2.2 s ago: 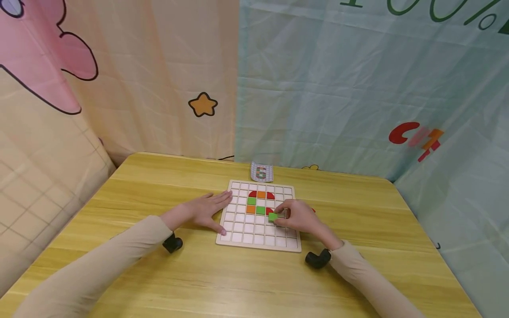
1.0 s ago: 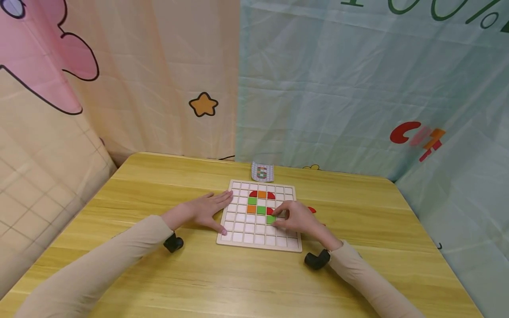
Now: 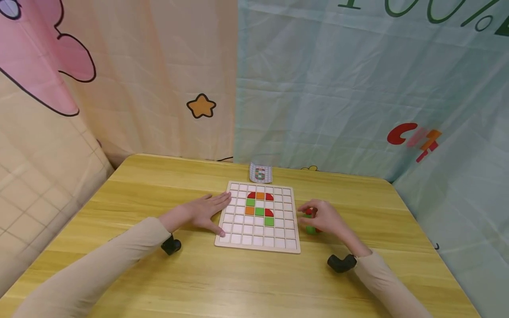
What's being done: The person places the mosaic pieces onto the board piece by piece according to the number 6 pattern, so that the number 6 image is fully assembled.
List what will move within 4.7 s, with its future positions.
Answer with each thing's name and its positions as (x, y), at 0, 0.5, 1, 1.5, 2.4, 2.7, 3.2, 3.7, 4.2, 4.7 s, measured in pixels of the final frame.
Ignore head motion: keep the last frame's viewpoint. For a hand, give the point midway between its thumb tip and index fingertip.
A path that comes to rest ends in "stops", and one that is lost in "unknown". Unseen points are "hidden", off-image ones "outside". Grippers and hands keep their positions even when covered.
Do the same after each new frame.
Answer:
red quarter-circle tile: hidden (319, 229) (319, 228) (319, 228) (319, 228) (316, 225) (303, 222) (291, 222) (279, 224) (272, 228)
right hand: (297, 218) (312, 220) (317, 228) (317, 231) (316, 231) (314, 229) (302, 227) (288, 226) (277, 228) (269, 231)

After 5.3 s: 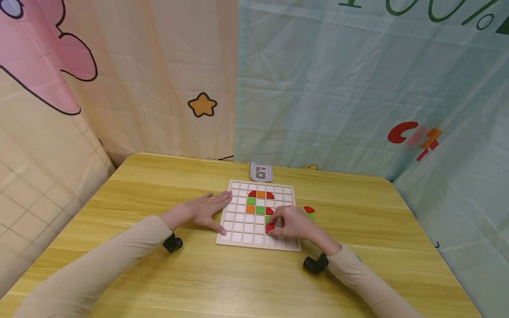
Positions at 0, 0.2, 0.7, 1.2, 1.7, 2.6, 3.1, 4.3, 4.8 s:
green square tile: hidden hidden hidden hidden hidden (310, 227) (309, 228) (306, 225) (293, 222)
right hand: (267, 231) (267, 232) (267, 232) (273, 228) (291, 225) (312, 230) (312, 232) (308, 229) (295, 227)

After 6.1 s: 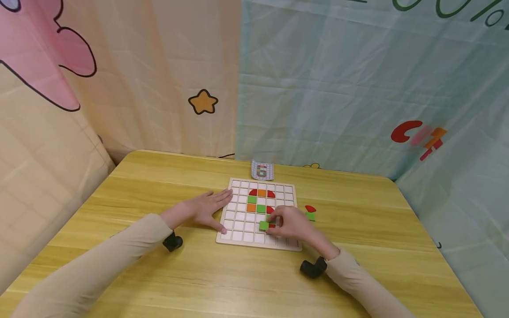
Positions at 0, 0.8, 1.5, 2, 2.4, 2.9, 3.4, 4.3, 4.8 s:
right hand: (265, 229) (261, 231) (264, 229) (261, 230) (269, 225) (294, 216) (311, 212) (308, 209) (306, 207)

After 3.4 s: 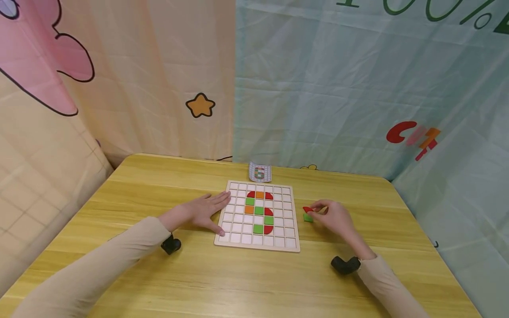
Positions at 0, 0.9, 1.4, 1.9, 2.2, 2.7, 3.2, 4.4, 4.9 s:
red quarter-circle tile: (308, 209) (306, 208) (305, 208) (305, 206) (305, 206) (302, 208) (292, 212) (258, 222) (250, 225)
right hand: (308, 213) (306, 210) (303, 208) (306, 210) (305, 210) (302, 211) (291, 217) (256, 226) (249, 230)

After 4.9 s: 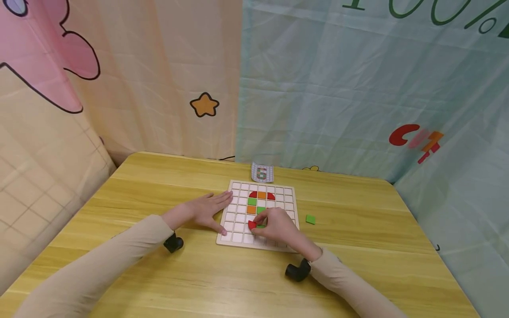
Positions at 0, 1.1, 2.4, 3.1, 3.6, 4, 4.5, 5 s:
right hand: (251, 229) (249, 231) (251, 229) (284, 219) (305, 220) (313, 221) stops

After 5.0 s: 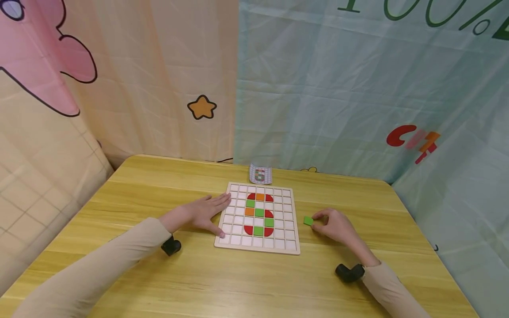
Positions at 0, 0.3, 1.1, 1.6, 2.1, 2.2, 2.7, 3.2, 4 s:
green square tile: (309, 221) (306, 220) (289, 214) (277, 214) (264, 215) (260, 215) (251, 217) (250, 219) (249, 221)
right hand: (311, 224) (309, 223) (293, 218) (279, 217) (266, 219) (262, 219) (254, 220) stops

